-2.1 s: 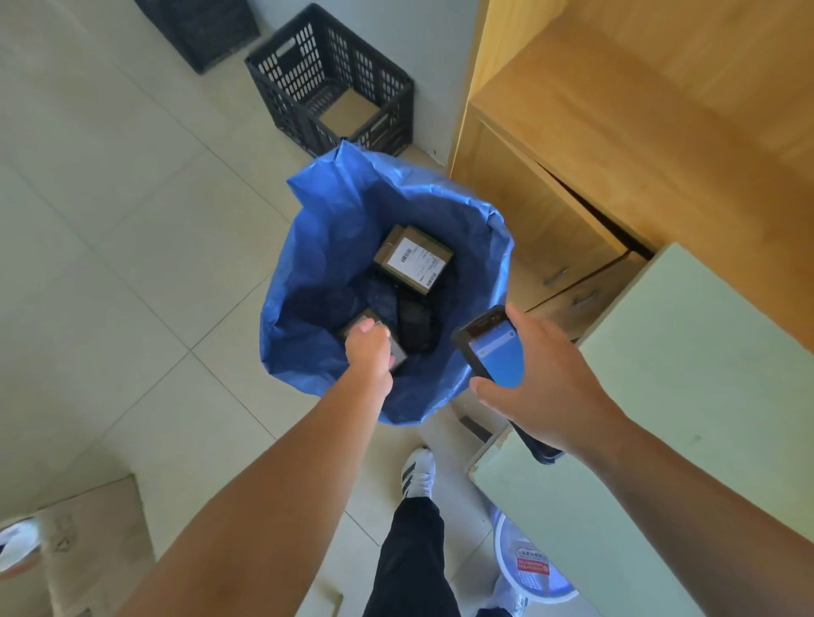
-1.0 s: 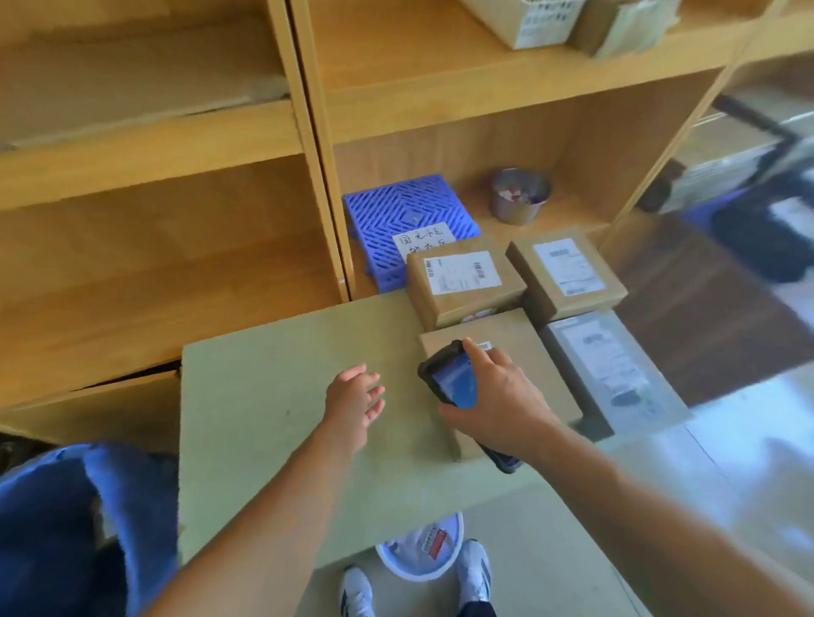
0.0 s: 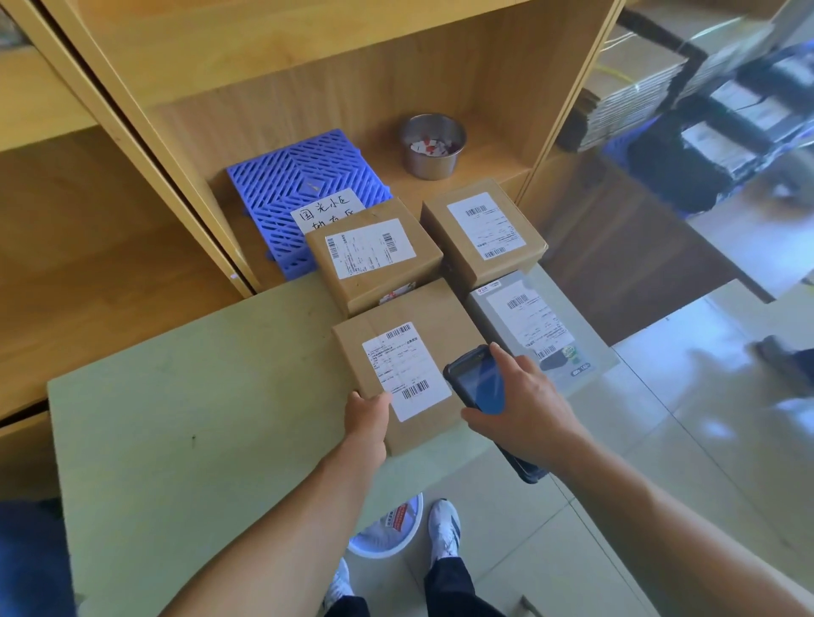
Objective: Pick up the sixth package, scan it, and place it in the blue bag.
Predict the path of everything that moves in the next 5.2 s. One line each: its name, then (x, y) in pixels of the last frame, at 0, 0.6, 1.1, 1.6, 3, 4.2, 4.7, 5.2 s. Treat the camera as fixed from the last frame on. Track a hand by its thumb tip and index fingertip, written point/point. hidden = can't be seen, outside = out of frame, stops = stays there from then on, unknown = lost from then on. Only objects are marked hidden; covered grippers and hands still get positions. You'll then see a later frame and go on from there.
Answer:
black handheld barcode scanner: (491, 402) (491, 403) (468, 374) (360, 361) (115, 468) outside outside outside
large flat cardboard box: (412, 360) (429, 349) (407, 345) (282, 286) (44, 408) outside outside outside
left hand: (386, 401)/(378, 397) (419, 387)/(383, 365) (386, 404)/(342, 363) (242, 370)/(178, 325) outside outside outside outside
right hand: (460, 405)/(490, 338) (461, 405)/(490, 342) (434, 375)/(466, 304) (321, 373)/(349, 292) (66, 509)/(73, 389) outside outside outside

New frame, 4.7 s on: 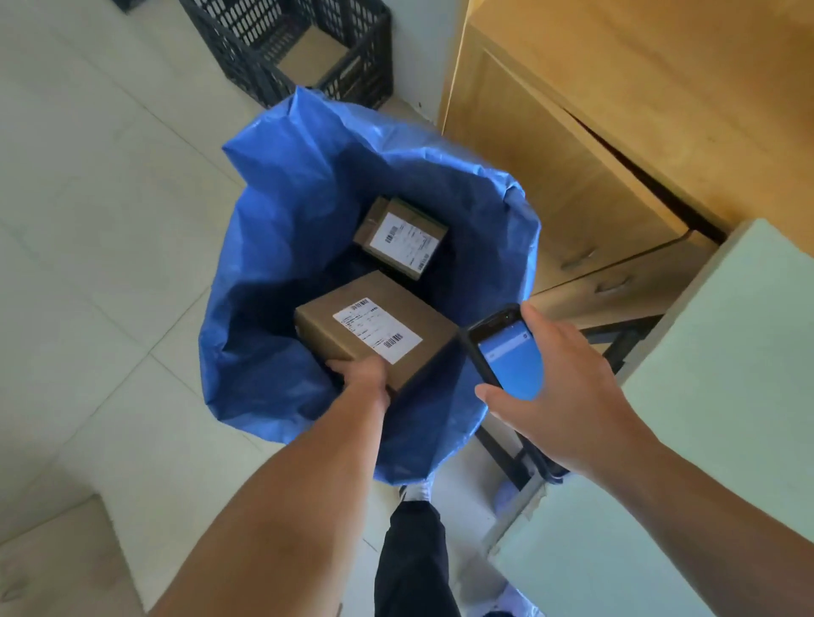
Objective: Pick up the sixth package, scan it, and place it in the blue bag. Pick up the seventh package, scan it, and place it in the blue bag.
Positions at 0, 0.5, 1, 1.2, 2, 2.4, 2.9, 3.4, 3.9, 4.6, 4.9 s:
black handheld barcode scanner: (515, 375) (511, 380) (634, 457) (810, 556) hidden hidden hidden outside outside hidden hidden
large flat cardboard box: (376, 331) (379, 321) (395, 339) stops
left hand: (367, 351)/(325, 364) (365, 350)/(343, 344) (384, 325)/(361, 297) (439, 313)/(408, 274) outside outside outside outside outside outside unknown
right hand: (475, 384)/(523, 300) (471, 386)/(518, 300) (571, 476)/(634, 322) (743, 579)/outside unknown

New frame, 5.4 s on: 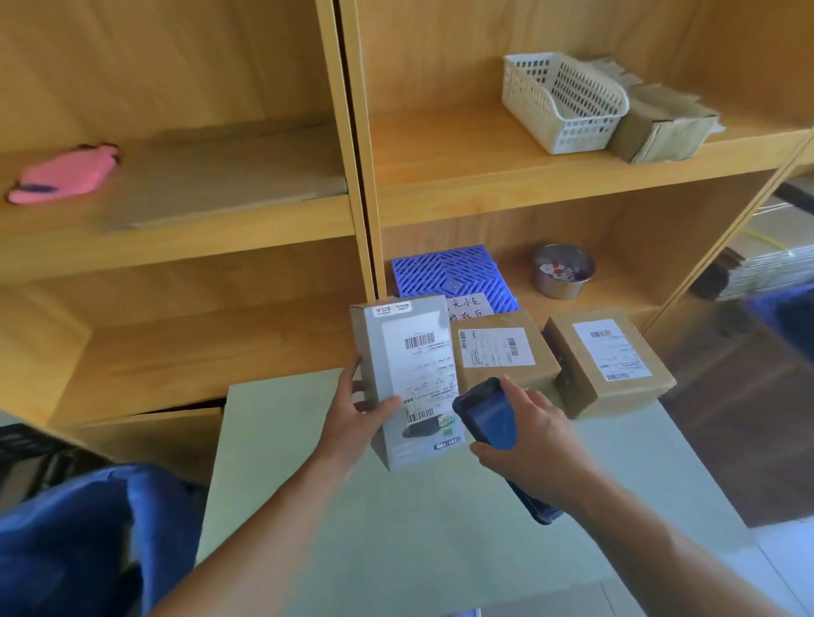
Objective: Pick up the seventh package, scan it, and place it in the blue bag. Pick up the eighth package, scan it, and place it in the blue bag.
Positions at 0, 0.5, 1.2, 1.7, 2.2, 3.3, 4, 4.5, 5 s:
black handheld barcode scanner: (501, 438) (491, 474) (471, 495) (280, 528) (72, 566) (91, 585) (68, 589) (249, 495) (507, 433)
gray product box: (410, 379) (377, 377) (339, 413) (125, 541) outside outside (110, 608) stops
left hand: (402, 398)/(367, 355) (369, 401)/(331, 352) (326, 435)/(287, 395) (92, 580)/(66, 564) outside outside outside/(37, 616) (192, 463)/(198, 446) (432, 382)/(426, 387)
right hand: (470, 442)/(501, 371) (462, 486)/(492, 388) (438, 509)/(469, 407) (248, 572)/(269, 455) (34, 603)/(82, 497) outside/(96, 538) outside/(73, 543) (227, 518)/(257, 437) (487, 446)/(515, 384)

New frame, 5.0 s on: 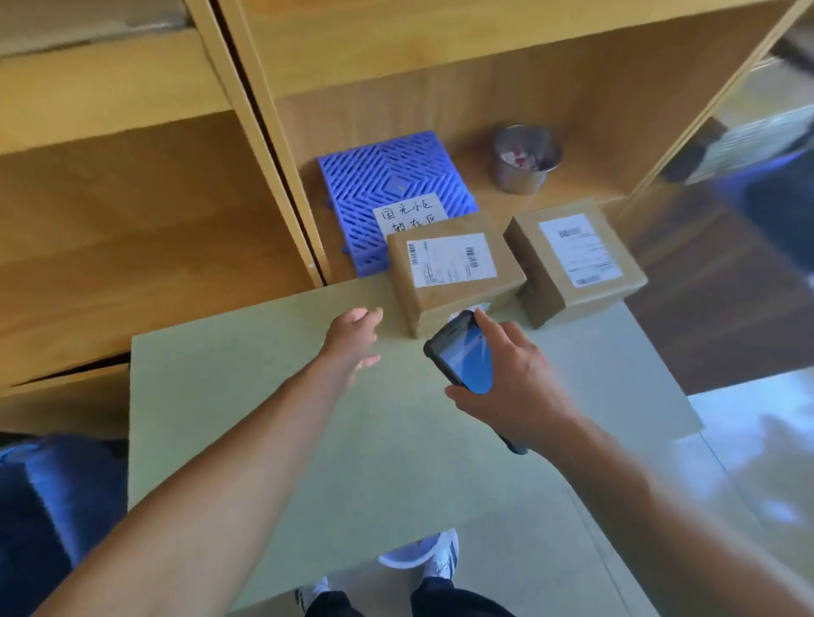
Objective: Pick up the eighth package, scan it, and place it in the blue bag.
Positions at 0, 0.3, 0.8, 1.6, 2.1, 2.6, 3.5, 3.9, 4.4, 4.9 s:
black handheld barcode scanner: (471, 369) (522, 344) (526, 343) (483, 359) (489, 385) (422, 400) outside outside (6, 583) (9, 577)
cardboard box with side sticker: (454, 270) (454, 270) (444, 290) (394, 278) (375, 299) (331, 317) (27, 467) (33, 578) (121, 552) (161, 551)
left hand: (379, 310)/(373, 315) (446, 271)/(424, 296) (426, 294)/(418, 296) (349, 275)/(336, 234) (325, 307)/(308, 265) (250, 341)/(245, 319) outside outside outside outside
right hand: (447, 388)/(479, 308) (500, 354)/(536, 287) (504, 352)/(542, 287) (460, 376)/(487, 292) (462, 402)/(502, 306) (398, 421)/(425, 323) outside outside outside outside

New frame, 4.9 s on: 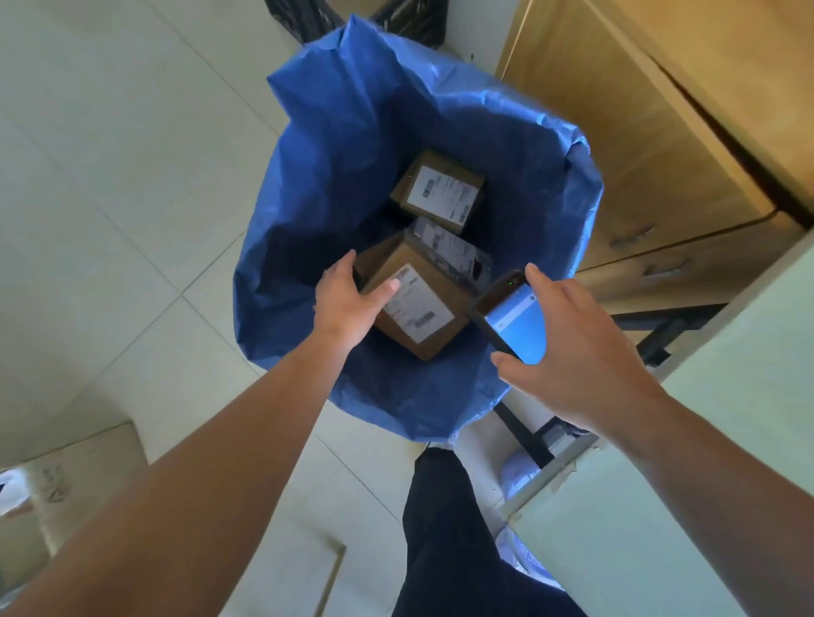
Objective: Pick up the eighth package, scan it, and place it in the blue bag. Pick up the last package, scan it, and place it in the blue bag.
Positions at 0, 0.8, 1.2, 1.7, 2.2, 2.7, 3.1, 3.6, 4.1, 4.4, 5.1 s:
black handheld barcode scanner: (524, 333) outside hidden hidden hidden outside hidden hidden hidden hidden hidden
left hand: (397, 279)/(350, 251) (714, 278)/(690, 170) outside outside outside outside outside unknown
right hand: (493, 351)/(532, 261) outside unknown

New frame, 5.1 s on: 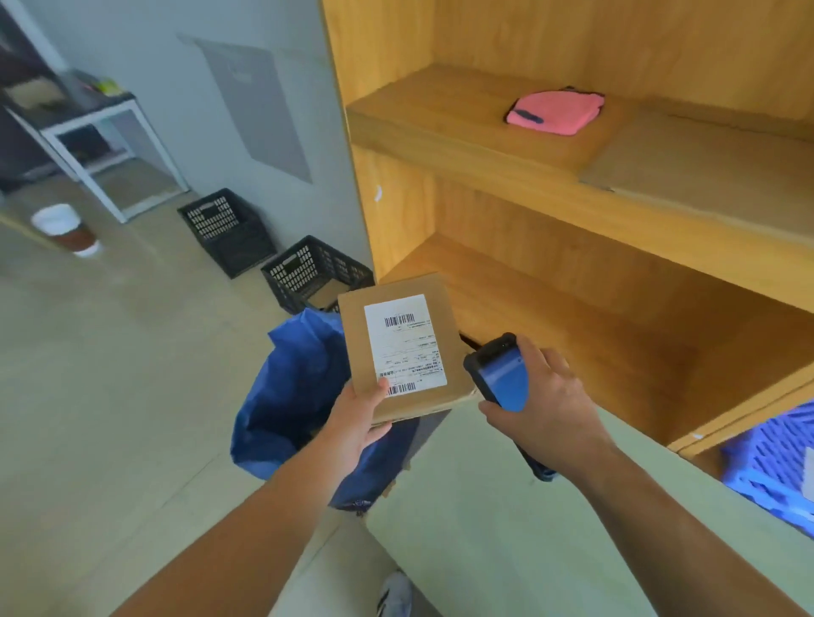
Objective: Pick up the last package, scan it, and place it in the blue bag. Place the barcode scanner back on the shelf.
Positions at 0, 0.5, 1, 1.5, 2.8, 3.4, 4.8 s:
black handheld barcode scanner: (506, 392) (382, 358) (362, 377) (359, 375) (376, 370) (527, 354) outside
small cardboard box: (403, 347) (292, 359) (319, 397) (324, 376) (355, 361) (355, 361) hidden
left hand: (388, 382)/(379, 373) (276, 378)/(272, 381) (306, 404)/(304, 416) (319, 384)/(318, 399) (336, 373)/(331, 364) (436, 335)/(437, 319) outside
right hand: (482, 402)/(518, 335) (359, 365)/(395, 312) (343, 385)/(374, 341) (341, 385)/(368, 344) (360, 374)/(392, 334) (504, 348)/(567, 304) outside

